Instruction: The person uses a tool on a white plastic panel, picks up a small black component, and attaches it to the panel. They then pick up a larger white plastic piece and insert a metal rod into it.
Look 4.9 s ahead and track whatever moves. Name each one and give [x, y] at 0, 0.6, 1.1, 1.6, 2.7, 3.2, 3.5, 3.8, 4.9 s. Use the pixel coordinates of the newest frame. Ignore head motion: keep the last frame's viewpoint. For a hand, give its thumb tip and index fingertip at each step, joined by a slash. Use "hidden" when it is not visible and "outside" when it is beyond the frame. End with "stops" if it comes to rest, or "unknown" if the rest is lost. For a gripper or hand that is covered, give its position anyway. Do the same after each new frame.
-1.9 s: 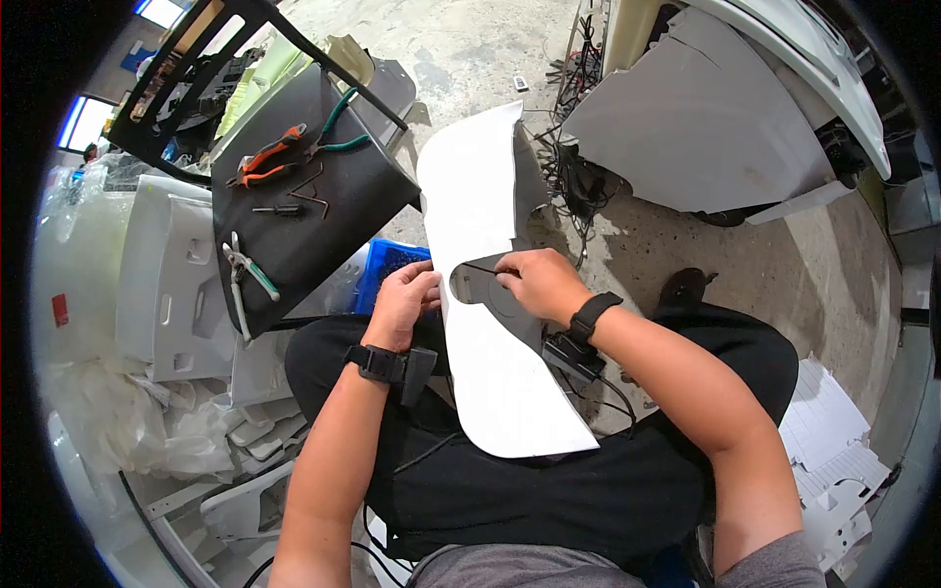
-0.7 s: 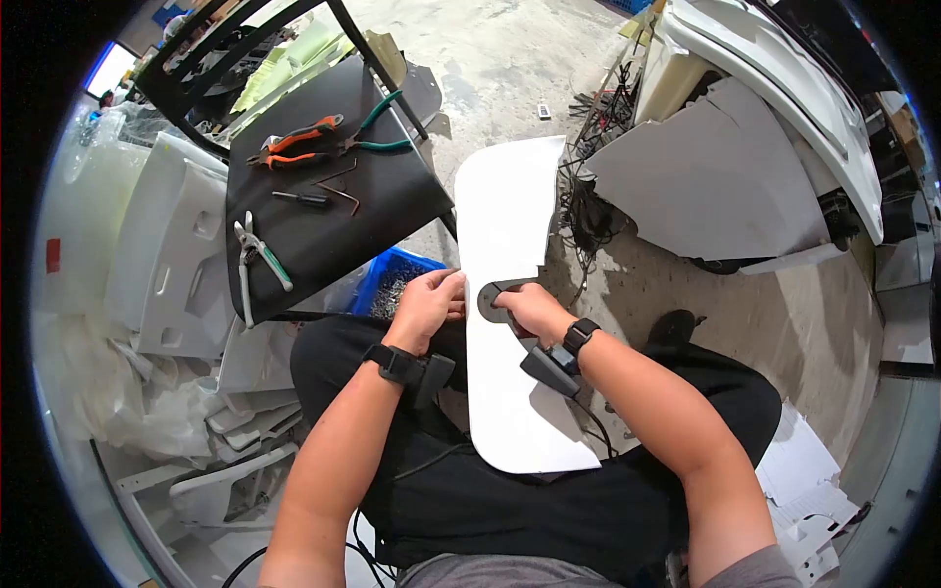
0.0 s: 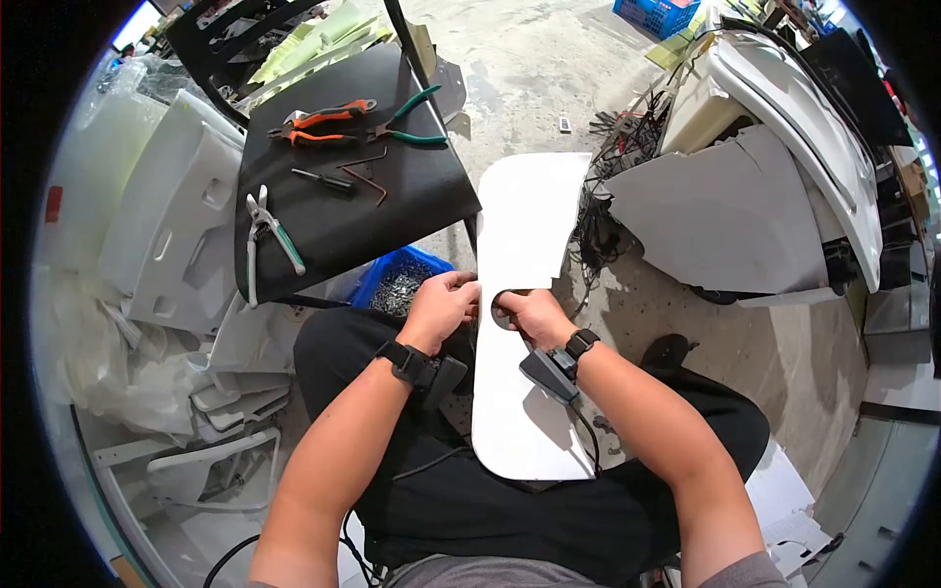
white plastic panel with round notch: [515, 282] [518, 284] [508, 283] [515, 282] [509, 287] [501, 296] [501, 288] [494, 281] [502, 266]
orange-handled pliers: [312, 129] [312, 129] [312, 129] [312, 129] [312, 129] [312, 129] [312, 129] [312, 129] [375, 74]
left hand: [479, 285]/[479, 282] [479, 286]/[484, 284] [477, 287]/[475, 282] [487, 292]/[472, 281] [493, 297]/[476, 283] [495, 298]/[479, 283] [498, 297]/[479, 284] [494, 298]/[478, 287] [484, 300]/[474, 284]
right hand: [496, 296]/[495, 310] [497, 296]/[493, 303] [497, 302]/[494, 308] [507, 303]/[505, 313] [404, 155]/[412, 148] [400, 175]/[409, 169] [378, 170]/[394, 167] [359, 173]/[376, 164] [373, 88]/[395, 76]

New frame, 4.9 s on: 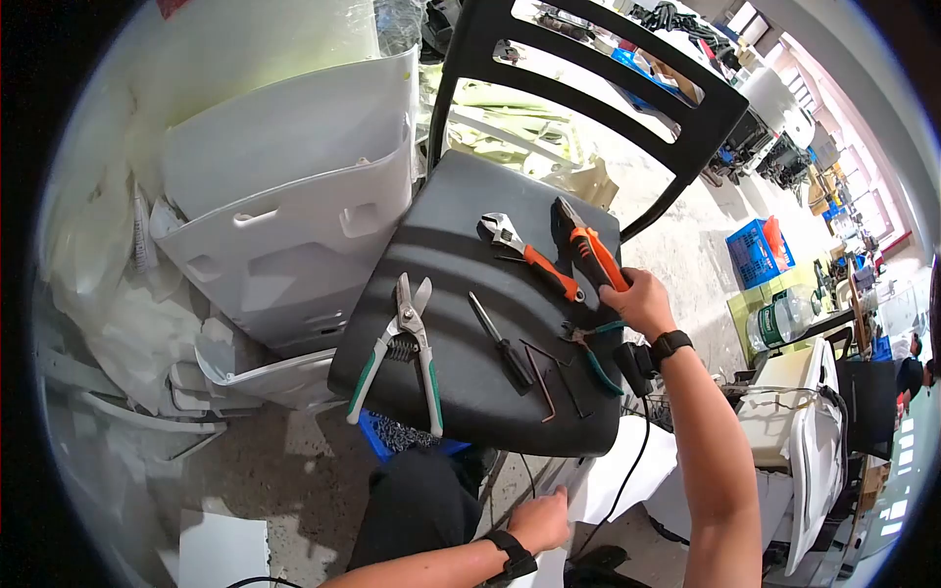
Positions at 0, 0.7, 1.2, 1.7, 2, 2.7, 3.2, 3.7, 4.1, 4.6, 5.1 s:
copper-colored hex key: [540, 384] [540, 384] [540, 384] [537, 381] [634, 435] [574, 526] stops
orange-handled adjustable wrench: [531, 256] [540, 242] [543, 231] stops
right hand: [603, 291]/[617, 282] [582, 271]/[587, 253] [559, 337]/[566, 331] [552, 405]/[562, 398] [639, 478]/[639, 464] [591, 540]/[584, 537] [589, 536]/[583, 532] [591, 538]/[586, 533] [597, 535]/[593, 529] [594, 535]/[576, 537] [593, 541]/[584, 538]

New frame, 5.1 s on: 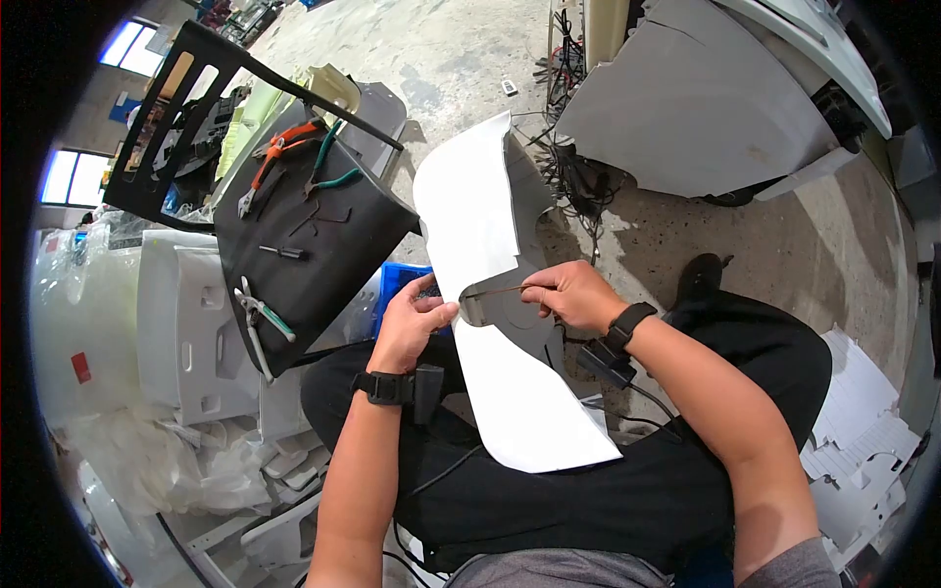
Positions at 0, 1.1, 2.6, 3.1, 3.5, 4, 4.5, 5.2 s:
copper-colored hex key: [494, 291] [497, 289] [500, 289] [509, 286] [493, 273] [426, 270] [445, 254] [532, 278]
left hand: [458, 305]/[436, 277] [456, 306]/[441, 281] [461, 301]/[435, 279] [446, 293]/[432, 277] [419, 278]/[418, 266] [378, 324]/[382, 318] [390, 313]/[381, 316] [469, 309]/[470, 298]
right hand: [526, 292]/[524, 296] [525, 282]/[521, 272] [534, 286]/[532, 278] [547, 277]/[546, 271] [545, 262]/[544, 253] [469, 260]/[467, 248] [497, 245]/[497, 238] [562, 263]/[553, 267]

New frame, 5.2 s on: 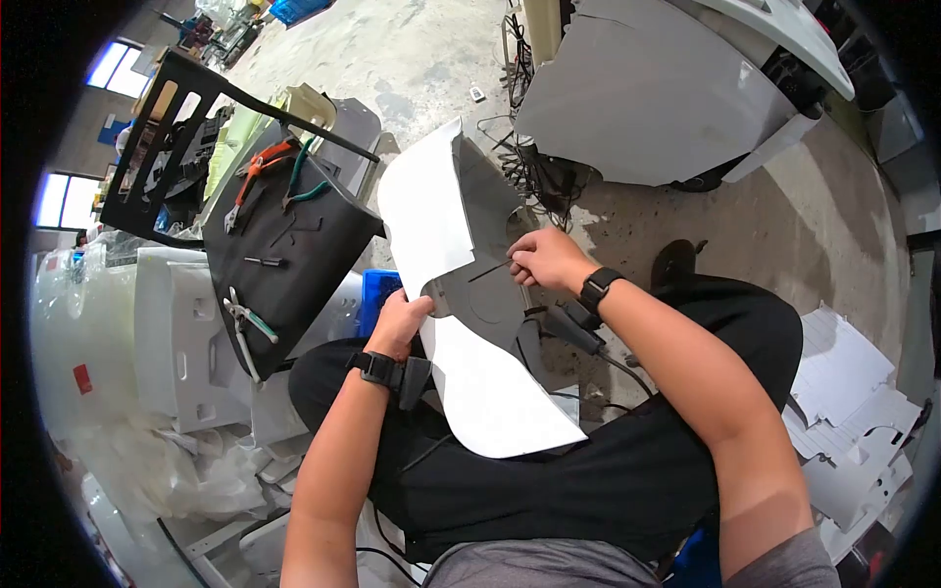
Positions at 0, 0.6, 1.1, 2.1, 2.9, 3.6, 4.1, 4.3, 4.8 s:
copper-colored hex key: [490, 270] [465, 281] stops
right hand: [516, 254]/[509, 259] [494, 266]/[487, 269] [493, 266]/[487, 269] [493, 266]/[489, 271] [492, 264]/[487, 269] [492, 266]/[488, 269] [498, 268]/[491, 270] [493, 268]/[489, 274] [495, 277]/[497, 284]

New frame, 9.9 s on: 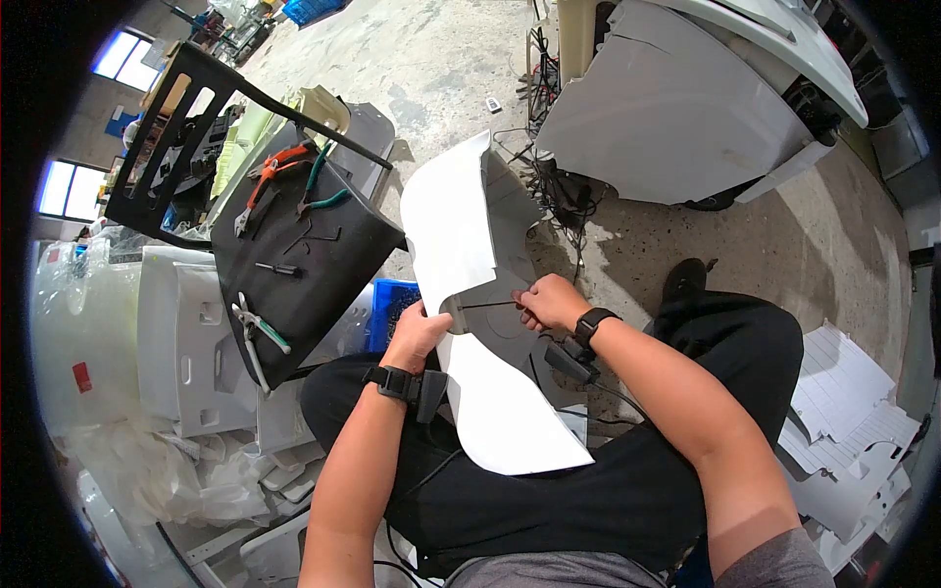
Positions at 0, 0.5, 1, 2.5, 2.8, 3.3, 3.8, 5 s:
right hand: [512, 301]/[524, 316] [515, 286]/[515, 290] [513, 290]/[511, 295] [513, 297]/[516, 301] [507, 298]/[512, 296] [508, 288]/[505, 292] [510, 278]/[508, 282] [462, 308]/[460, 295]

